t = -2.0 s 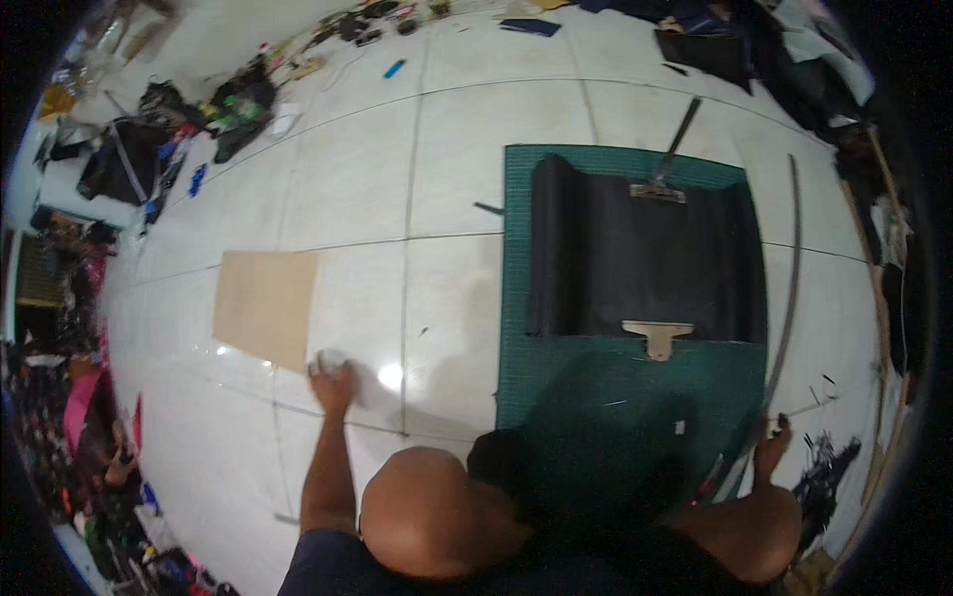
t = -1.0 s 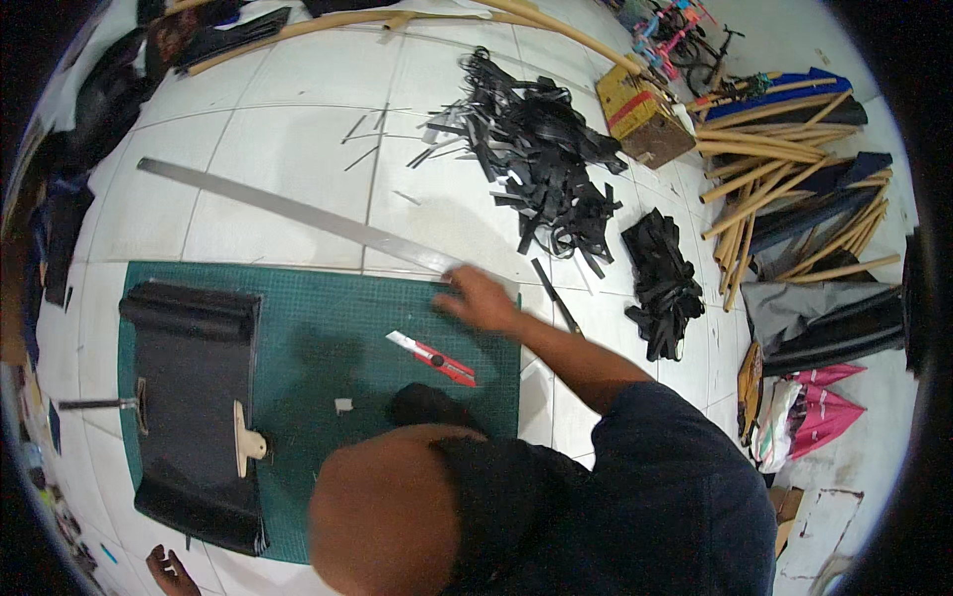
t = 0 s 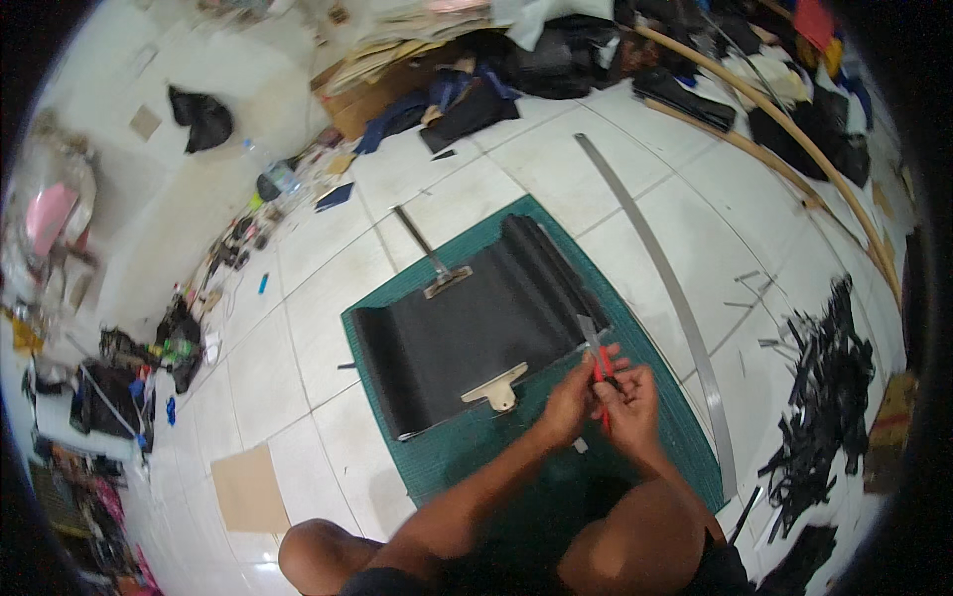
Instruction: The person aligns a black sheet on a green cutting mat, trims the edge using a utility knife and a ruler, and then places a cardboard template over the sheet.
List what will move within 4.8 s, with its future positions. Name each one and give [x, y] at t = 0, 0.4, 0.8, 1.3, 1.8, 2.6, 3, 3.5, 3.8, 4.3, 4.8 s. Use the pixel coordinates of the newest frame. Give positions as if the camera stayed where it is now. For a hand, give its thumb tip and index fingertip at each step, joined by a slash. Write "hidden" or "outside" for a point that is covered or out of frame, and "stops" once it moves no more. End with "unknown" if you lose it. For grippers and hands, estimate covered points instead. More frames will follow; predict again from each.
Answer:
red utility knife: [600, 365] [615, 393] [620, 395] [669, 453] outside [692, 563] [794, 418] [770, 378] [742, 340] [642, 238] [442, 444]
pile of black scrap strips: [819, 402] [819, 402] [819, 402] [819, 402] [819, 402] [819, 402] [852, 403] [843, 397] [845, 341] stops
left hand: [583, 351]/[617, 352] [597, 374]/[623, 376] [607, 398]/[621, 397] [569, 331]/[582, 303] [545, 274]/[563, 247] [565, 391]/[607, 357] [591, 454]/[614, 400] [594, 455]/[610, 422] [598, 454]/[600, 425] [542, 453]/[510, 423] outside/[461, 566]
right hand: [602, 384]/[615, 359] [621, 401]/[613, 381] [621, 409]/[626, 393] [670, 449]/[685, 447] outside [691, 562]/[703, 572] [779, 426]/[809, 426] [820, 522]/[827, 525] [796, 477]/[827, 473] [626, 201]/[625, 211] [405, 454]/[416, 448]

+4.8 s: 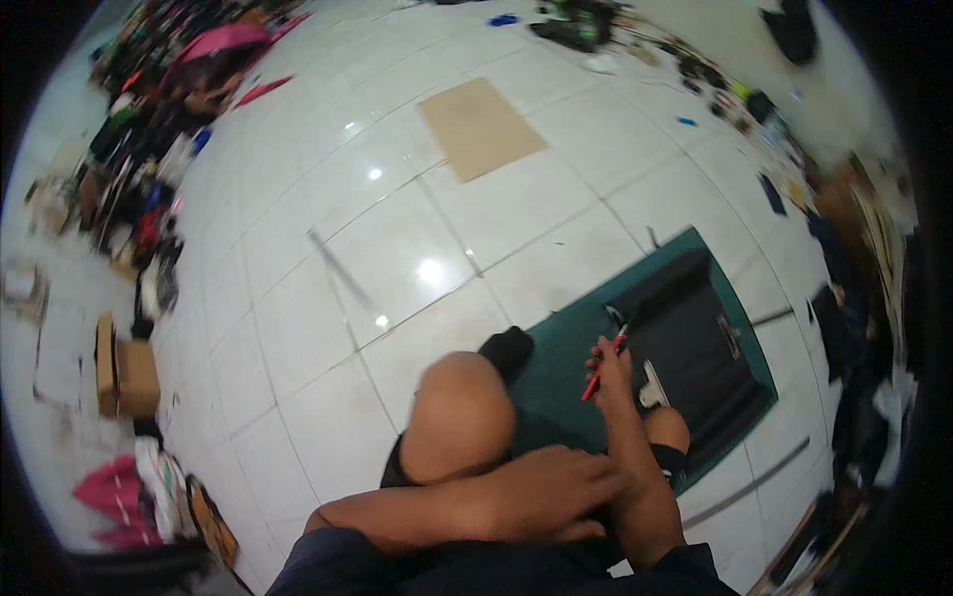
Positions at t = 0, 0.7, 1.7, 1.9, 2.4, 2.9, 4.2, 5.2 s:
red utility knife: [608, 362] [675, 404] [796, 428] [735, 548] [529, 547] [525, 537] [638, 484] [671, 484]
short steel ruler: [344, 274] [350, 319] [828, 409] [765, 539] [617, 512] [605, 494] [661, 463] [719, 431]
clipped stack of black sheets: [692, 362] [692, 362] [692, 362] [692, 362] [700, 360] [704, 351] [698, 340] [693, 349]
left hand: [592, 527]/[623, 473] [366, 324]/[364, 328] [745, 435]/[764, 414] [707, 496]/[720, 494] [689, 458]/[700, 445] [686, 437]/[709, 437] [703, 422]/[724, 413] [681, 442]/[715, 423]
right hand: [601, 337]/[604, 342] [680, 386]/[679, 387] [804, 411]/[797, 404] [738, 532]/[736, 533] [532, 540]/[535, 545] [521, 534]/[530, 537] [628, 485]/[628, 487] [670, 479]/[666, 483]

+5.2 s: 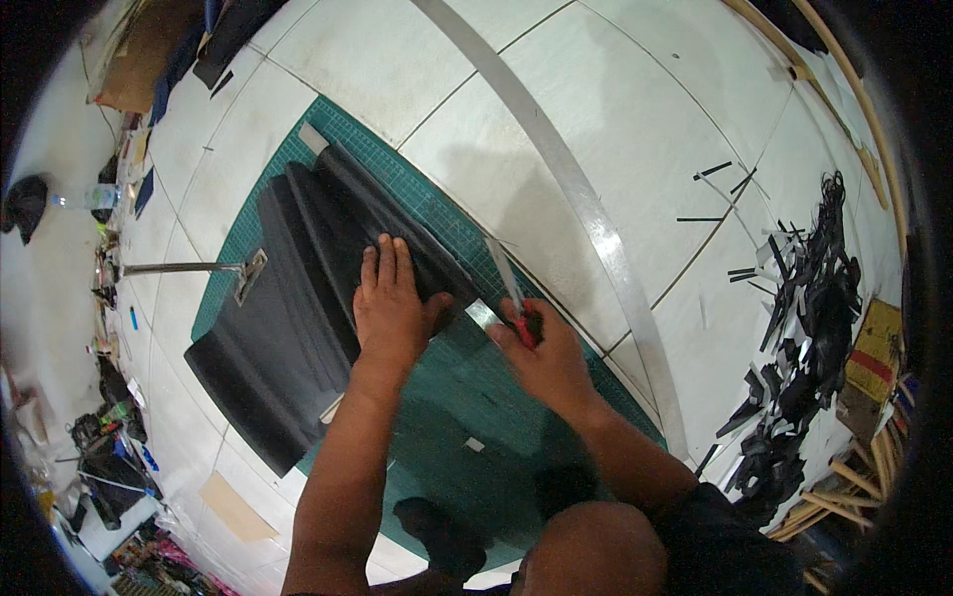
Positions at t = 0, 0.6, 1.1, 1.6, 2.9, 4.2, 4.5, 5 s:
red utility knife: [517, 305] [545, 342] [535, 320] [531, 318] [458, 123] [651, 487] [641, 480] [507, 324]
short steel ruler: [405, 231] [434, 251] [434, 251] [434, 251] [434, 251] [556, 380] [544, 380] [481, 319]
clipped stack of black sheets: [310, 305] [315, 303] [316, 300] [315, 298] [304, 306] [302, 324] [302, 324] [303, 314]
left hand: [442, 297]/[396, 240] [447, 297]/[398, 243] [452, 301]/[399, 241] [455, 303]/[401, 243] [455, 298]/[400, 238] [444, 310]/[419, 262] [444, 310]/[418, 258] [419, 272]/[381, 231]
right hand: [502, 327]/[519, 309] [564, 363]/[549, 326] [551, 344]/[533, 307] [546, 338]/[527, 302] [434, 154]/[458, 139] [630, 493]/[637, 472] [625, 487]/[631, 464] [504, 344]/[519, 321]

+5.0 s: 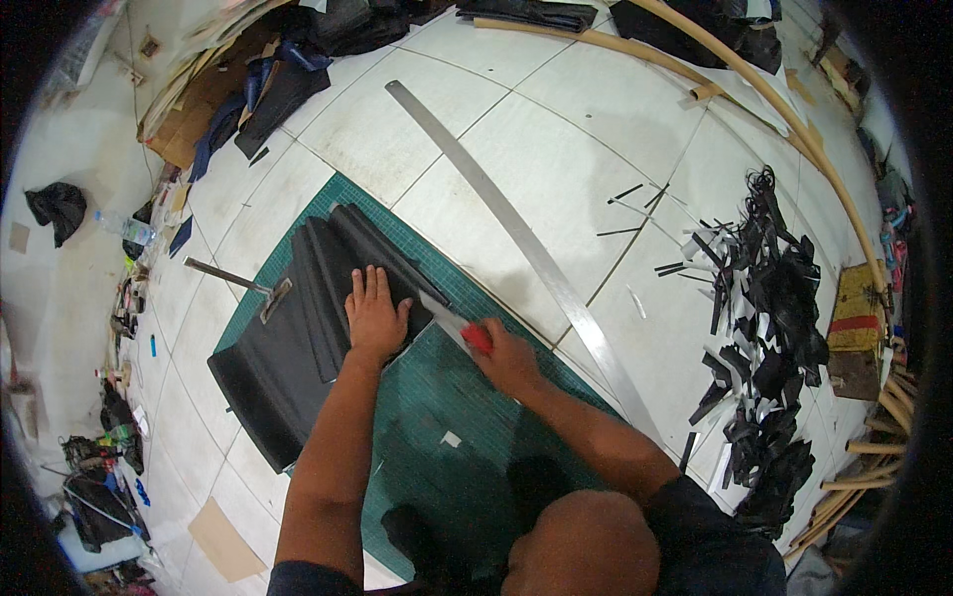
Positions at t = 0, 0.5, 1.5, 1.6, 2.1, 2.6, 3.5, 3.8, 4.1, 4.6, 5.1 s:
red utility knife: [472, 334] [459, 310] [493, 325] [492, 325] [493, 340] [475, 327] [421, 270] [394, 246] [370, 173] [448, 326] [565, 355]
short steel ruler: [451, 328] [330, 199] [455, 316] [455, 316] [455, 316] [455, 316] [455, 316] [455, 316] [455, 316] [339, 192] [475, 248]
clipped stack of black sheets: [316, 331] [319, 328] [325, 315] [325, 314] [336, 309] [341, 310] [331, 310] [332, 313] [330, 310] [323, 316] [323, 322]
left hand: [406, 300]/[378, 270] [419, 315]/[387, 278] [424, 320]/[387, 280] [424, 321]/[387, 281] [413, 318]/[381, 280] [413, 323]/[379, 281] [420, 323]/[382, 285] [421, 324]/[384, 286] [425, 321]/[389, 281] [408, 314]/[382, 278] [365, 310]/[343, 291]
right hand: [470, 348]/[483, 333] [449, 320]/[469, 309] [505, 342]/[498, 311] [503, 342]/[496, 310] [501, 357]/[498, 326] [491, 344]/[480, 312] [427, 283]/[431, 257] [398, 254]/[406, 236] [375, 182]/[386, 174] [451, 340]/[468, 321] [551, 370]/[569, 354]

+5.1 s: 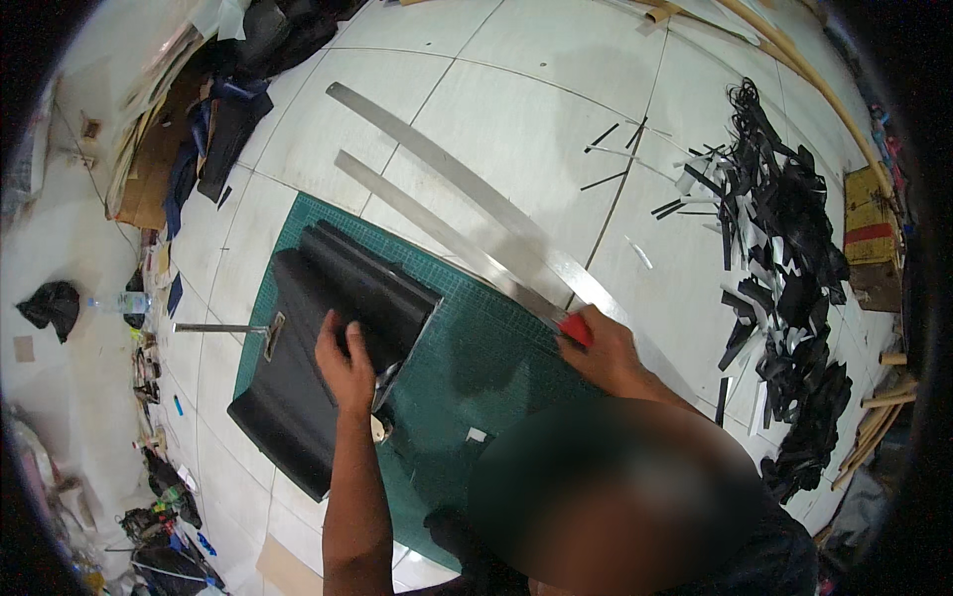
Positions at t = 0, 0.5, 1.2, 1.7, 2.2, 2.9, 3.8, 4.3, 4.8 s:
red utility knife: [573, 326] [668, 450] [654, 451] [563, 406] [438, 308] [498, 336] [471, 310] [411, 273] [332, 176]
short steel ruler: [451, 238] [542, 381] [531, 395] [488, 359] [303, 223] [451, 323] stops
clipped stack of black sheets: [320, 350] [326, 357] [321, 358] [329, 351] [322, 349] hidden [328, 333] [322, 336] hidden
left hand: [358, 328]/[333, 313] [415, 332]/[389, 296] [413, 333]/[389, 297] [412, 328]/[386, 292] [405, 311]/[361, 280] unknown
right hand: [562, 345]/[578, 324] [654, 463]/[670, 450] [645, 469]/[657, 448] [558, 416]/[568, 399] [440, 320]/[455, 305] [505, 350]/[504, 319] [486, 323]/[472, 292] [425, 287]/[417, 256] [334, 191]/[342, 171]

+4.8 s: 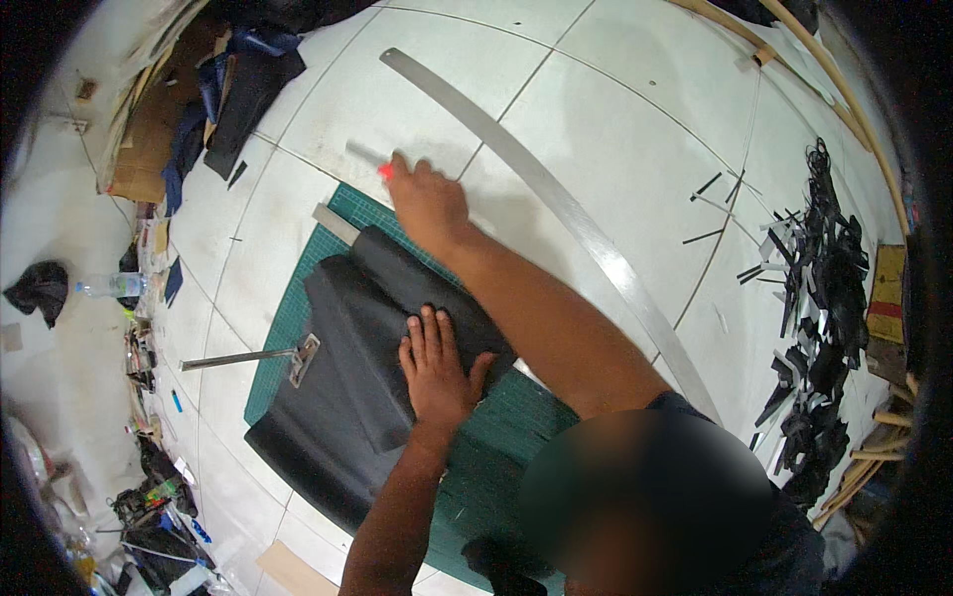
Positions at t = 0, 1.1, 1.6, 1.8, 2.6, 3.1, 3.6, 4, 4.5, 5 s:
red utility knife: [386, 171] [659, 365] [707, 499] [699, 498] [527, 370] [518, 350] [574, 386] [562, 371] [558, 371] [487, 315]
short steel ruler: [337, 225] [565, 237] [594, 416] [584, 422] [466, 345] [334, 231] [527, 380] stops
clipped stack of black sheets: hidden [367, 401] [378, 402] [379, 401] [364, 389] [370, 378] [371, 374] stops
right hand: [388, 192]/[398, 166] [639, 374]/[655, 362] [686, 505]/[697, 490] [681, 503]/[695, 491] [528, 389]/[540, 368] [510, 366]/[527, 346] [579, 405]/[583, 369] [580, 386]/[566, 352] [570, 387]/[561, 355] [501, 334]/[495, 296]

